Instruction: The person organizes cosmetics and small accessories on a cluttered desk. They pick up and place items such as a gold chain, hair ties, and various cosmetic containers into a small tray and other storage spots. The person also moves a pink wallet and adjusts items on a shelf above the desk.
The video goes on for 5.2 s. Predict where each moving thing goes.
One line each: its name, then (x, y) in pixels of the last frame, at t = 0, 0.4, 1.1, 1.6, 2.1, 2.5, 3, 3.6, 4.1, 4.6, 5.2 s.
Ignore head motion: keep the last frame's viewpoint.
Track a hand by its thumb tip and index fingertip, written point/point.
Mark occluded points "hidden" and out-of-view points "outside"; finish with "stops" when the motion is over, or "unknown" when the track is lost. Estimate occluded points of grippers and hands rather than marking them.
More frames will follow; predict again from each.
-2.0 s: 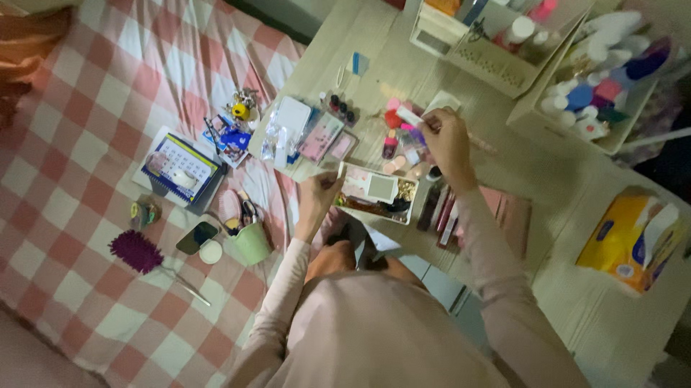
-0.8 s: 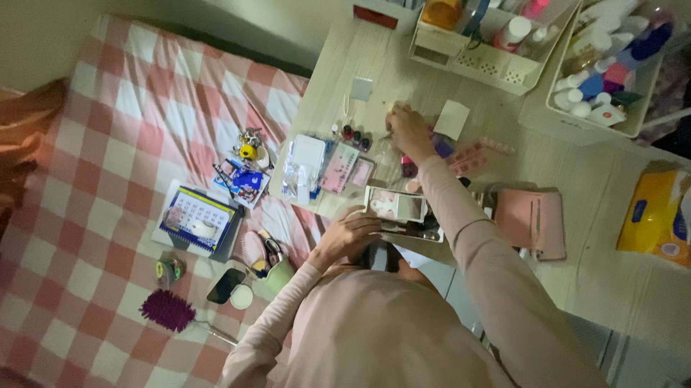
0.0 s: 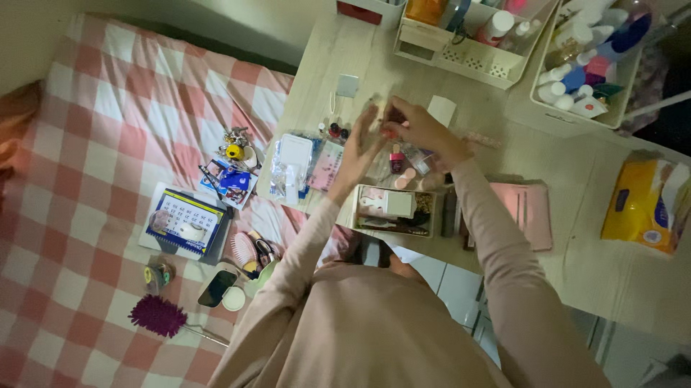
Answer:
gold chain: (383, 110) (400, 128) (362, 81) (363, 99) (373, 112) stops
small purple packet: hidden hidden hidden (404, 143) (399, 131) (373, 192) (360, 225) (361, 221) stops
beige contact lens case: (405, 178) (405, 178) (405, 178) (405, 178) (405, 178) (405, 178) (405, 178) (405, 178) (390, 180) (394, 222) (404, 226)
left hand: (386, 137)/(372, 105) (385, 127)/(400, 124) (357, 96)/(359, 87) (357, 111)/(362, 95) (360, 224)/(364, 215) (356, 234)/(358, 224) (357, 235)/(356, 219) (355, 235)/(359, 227) (355, 234)/(358, 226) (376, 233)/(379, 222) (384, 237)/(388, 225)
right hand: (385, 125)/(387, 120) (403, 133)/(400, 126) (413, 116)/(440, 109) (400, 141)/(398, 129) (402, 138)/(399, 124) (384, 196)/(383, 182) (361, 225)/(360, 218) (398, 174)/(396, 167) (395, 177)/(399, 169) (400, 226)/(405, 217) (404, 221)/(406, 219)

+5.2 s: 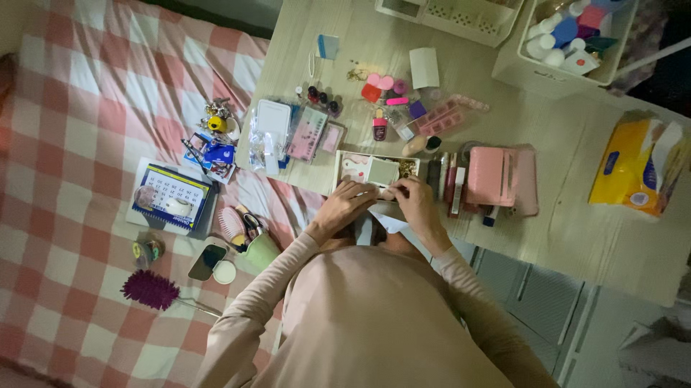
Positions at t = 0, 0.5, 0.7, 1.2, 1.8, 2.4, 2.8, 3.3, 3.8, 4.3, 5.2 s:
beige contact lens case: (383, 194) (384, 193) (382, 190) (398, 185) stops
hot pink hair clip: (397, 101) (397, 101) (397, 101) (386, 94) (416, 174) (408, 170) stops
small clear packet: hidden hidden hidden hidden (411, 128) (411, 128) (409, 123) (408, 117) (417, 171) (414, 156) (430, 155)
left hand: (369, 206)/(374, 193) (373, 195)/(375, 188) (373, 190)/(377, 186) (365, 186)/(366, 180) (392, 187)/(397, 157) (393, 189)/(393, 156) (392, 189)/(392, 155) (392, 188)/(393, 153) (395, 187)/(394, 151) (410, 198)/(414, 165) (412, 190)/(408, 155)
right hand: (391, 189)/(393, 186) (393, 190)/(395, 188) (405, 158)/(405, 154) (390, 98)/(394, 87) (417, 178)/(422, 176) (410, 172)/(418, 176) (390, 136)/(393, 94) (408, 107)/(414, 95) (420, 171)/(421, 165) (416, 159)/(425, 158) (422, 176)/(427, 159)

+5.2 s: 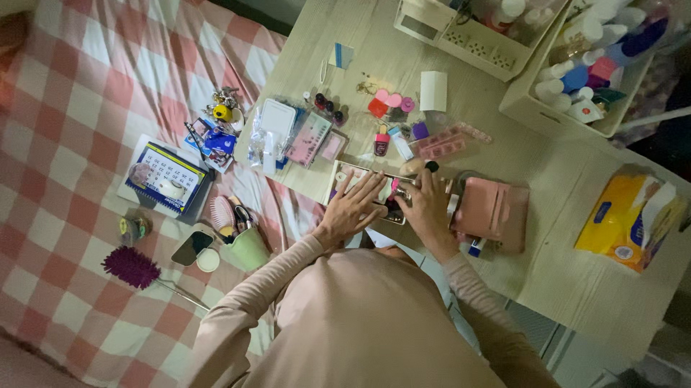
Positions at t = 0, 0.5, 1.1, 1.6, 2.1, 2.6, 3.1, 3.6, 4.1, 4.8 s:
small clear packet: (404, 182) (389, 185) (386, 180) hidden hidden hidden hidden hidden hidden hidden
clear plastic bag: (362, 138) (362, 138) (362, 138) (353, 130) (366, 161) (356, 154) (353, 146) (347, 146) stops
pink contact lens case: (388, 98) (388, 98) (388, 98) (388, 98) (388, 98) (388, 98) (388, 98) (381, 95) (383, 79) (347, 203)
left hand: (382, 213)/(384, 178) (381, 199)/(384, 184) (377, 197)/(383, 176) (359, 146)/(361, 129) (365, 159)/(375, 157) (351, 166)/(354, 159) (330, 156)/(330, 148) (314, 153)/(315, 149) (310, 150)/(310, 147) (320, 190)/(328, 183)
right hand: (395, 201)/(402, 185) (394, 197)/(402, 189) (382, 197)/(394, 186) (390, 199)/(399, 194) (370, 173)/(376, 165) (361, 164)/(367, 146) (364, 148)/(369, 132) (387, 112)/(395, 93) (388, 92)/(394, 78) (355, 213)/(359, 195)

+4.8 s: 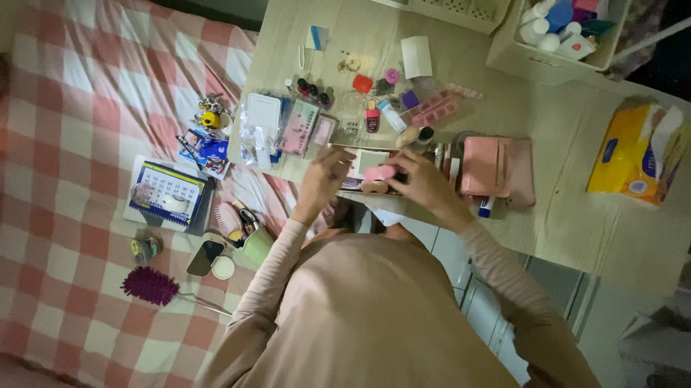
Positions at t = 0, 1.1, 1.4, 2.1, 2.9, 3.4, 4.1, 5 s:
pink contact lens case: (379, 172) (374, 189) (347, 182) stops
small red container: (363, 83) (363, 83) (363, 83) (363, 83) (404, 137) (406, 162) (404, 165) (400, 161)
left hand: (345, 169)/(352, 159) (349, 206)/(364, 189) (350, 208)/(362, 193) (378, 195)/(375, 168) (395, 204)/(402, 173) (389, 195)/(388, 159) (396, 198)/(399, 162) (403, 196)/(407, 159)
right hand: (387, 183)/(386, 164) (395, 208)/(388, 191) (396, 196)/(395, 191) (391, 121)/(390, 112) (406, 156)/(400, 124) (403, 169)/(401, 152) (409, 171)/(410, 164) (445, 90)/(452, 92)

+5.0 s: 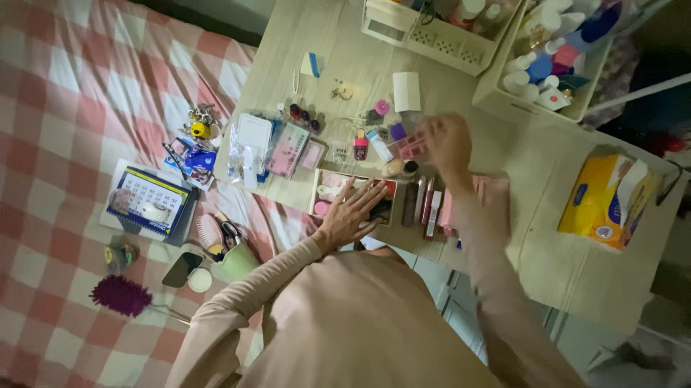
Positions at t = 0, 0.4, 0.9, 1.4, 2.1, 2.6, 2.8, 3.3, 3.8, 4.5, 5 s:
lilac contact lens case: (414, 115) (415, 113) (389, 208) (382, 206) (376, 204) (379, 209) (381, 206) (368, 201) stops
dark purple square container: (397, 131) (397, 131) (397, 131) (397, 131) (397, 131) (397, 131) (397, 131) (397, 131) (386, 121) (371, 202) (437, 154)
left hand: (380, 222)/(386, 187) (370, 208)/(374, 179) (359, 204)/(371, 189) (363, 215)/(373, 193) (342, 227)/(354, 205) (363, 222)/(375, 198) (362, 219)/(375, 195) (360, 212)/(362, 204) (362, 209)/(368, 193) (358, 215)/(366, 191) (358, 215)/(362, 191)
right hand: (426, 123)/(433, 125) (410, 118)/(420, 109) (383, 219)/(394, 214) (366, 216)/(387, 212) (374, 211)/(385, 212) (374, 211)/(385, 206) (373, 210)/(384, 204) (408, 137)/(415, 133) (381, 124)/(400, 116) (369, 206)/(376, 190) (437, 148)/(448, 139)

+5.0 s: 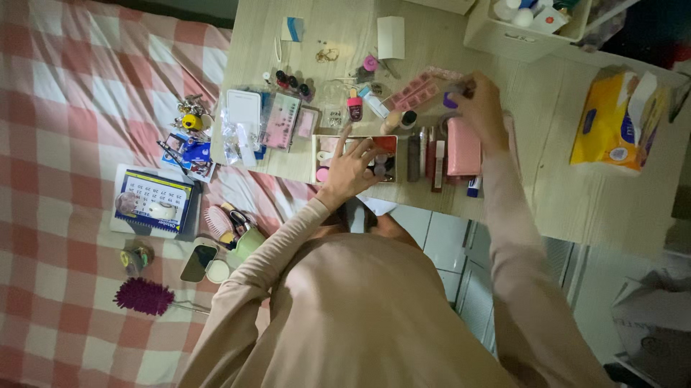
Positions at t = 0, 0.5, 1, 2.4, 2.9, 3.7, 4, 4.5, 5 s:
pink false nail strip: (443, 73) (452, 68) (464, 55) (394, 173) (398, 174) (397, 169) (398, 171) (390, 164) (390, 164)
left hand: (381, 178)/(382, 151) (389, 178)/(387, 147) (389, 175)/(389, 148) (389, 155)/(399, 138) (388, 160)/(398, 150) (385, 175)/(385, 165) (386, 178)/(388, 171) (325, 176)/(313, 179) (323, 161)/(314, 164)
right hand: (451, 95)/(461, 83) (455, 75)/(462, 63) (460, 73)/(470, 69) (394, 181)/(399, 179) (402, 178)/(405, 173) (398, 180)/(406, 177) (408, 178)/(395, 151) (401, 162)/(405, 162) (385, 159)/(401, 151)

